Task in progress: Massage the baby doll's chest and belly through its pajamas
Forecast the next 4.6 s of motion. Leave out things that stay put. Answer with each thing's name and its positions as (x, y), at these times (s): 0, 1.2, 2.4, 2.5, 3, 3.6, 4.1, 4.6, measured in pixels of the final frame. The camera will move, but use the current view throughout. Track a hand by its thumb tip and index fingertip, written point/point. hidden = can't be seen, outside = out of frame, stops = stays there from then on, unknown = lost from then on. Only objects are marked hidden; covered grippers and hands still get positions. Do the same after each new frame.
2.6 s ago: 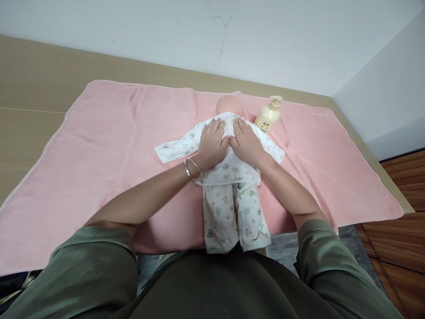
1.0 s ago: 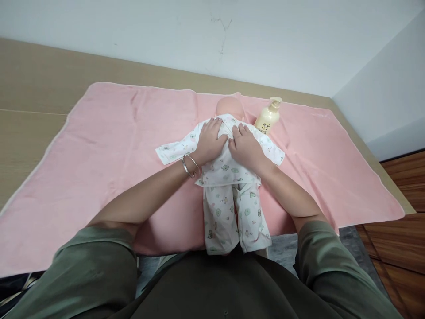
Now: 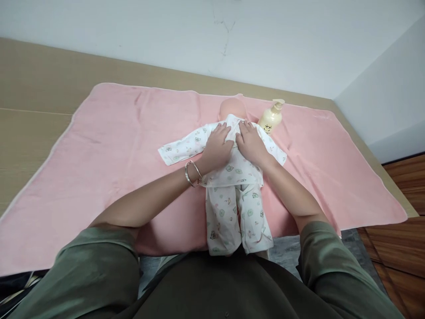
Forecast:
right hand: (237, 135)/(239, 123) (237, 136)/(237, 123) (237, 136)/(236, 123) (237, 137)/(237, 124) (237, 135)/(236, 123) (237, 135)/(236, 122) (235, 137)/(232, 123) (238, 136)/(228, 123)

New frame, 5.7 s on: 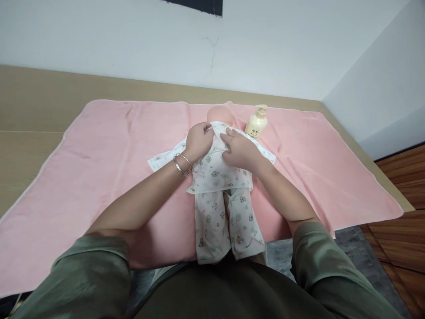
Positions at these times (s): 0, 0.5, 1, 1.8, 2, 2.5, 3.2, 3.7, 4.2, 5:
left hand: (211, 130)/(215, 128) (235, 92)/(248, 97) (214, 110)/(228, 107) (209, 125)/(234, 124) (197, 114)/(231, 112) (181, 113)/(228, 108) unknown
right hand: (227, 150)/(220, 132) (252, 118)/(253, 104) (251, 121)/(253, 102) (227, 126)/(227, 110) (191, 166)/(197, 126) (186, 179)/(196, 124) unknown

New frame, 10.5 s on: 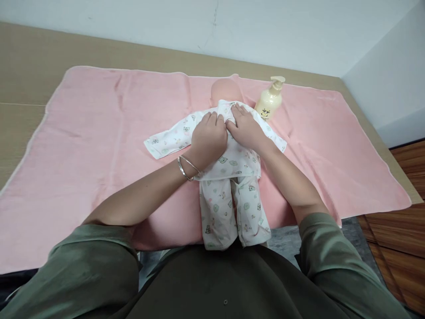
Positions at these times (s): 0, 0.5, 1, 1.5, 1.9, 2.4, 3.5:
left hand: (223, 125)/(225, 120) (222, 122)/(224, 114) (220, 122)/(222, 113) (223, 125)/(227, 117) (223, 126)/(224, 114) (225, 126)/(221, 110) (223, 102)/(228, 102)
right hand: (227, 122)/(229, 108) (227, 125)/(223, 114) (226, 128)/(221, 119) (228, 123)/(225, 109) (229, 122)/(231, 118) (223, 116)/(219, 104) (244, 106)/(229, 89)

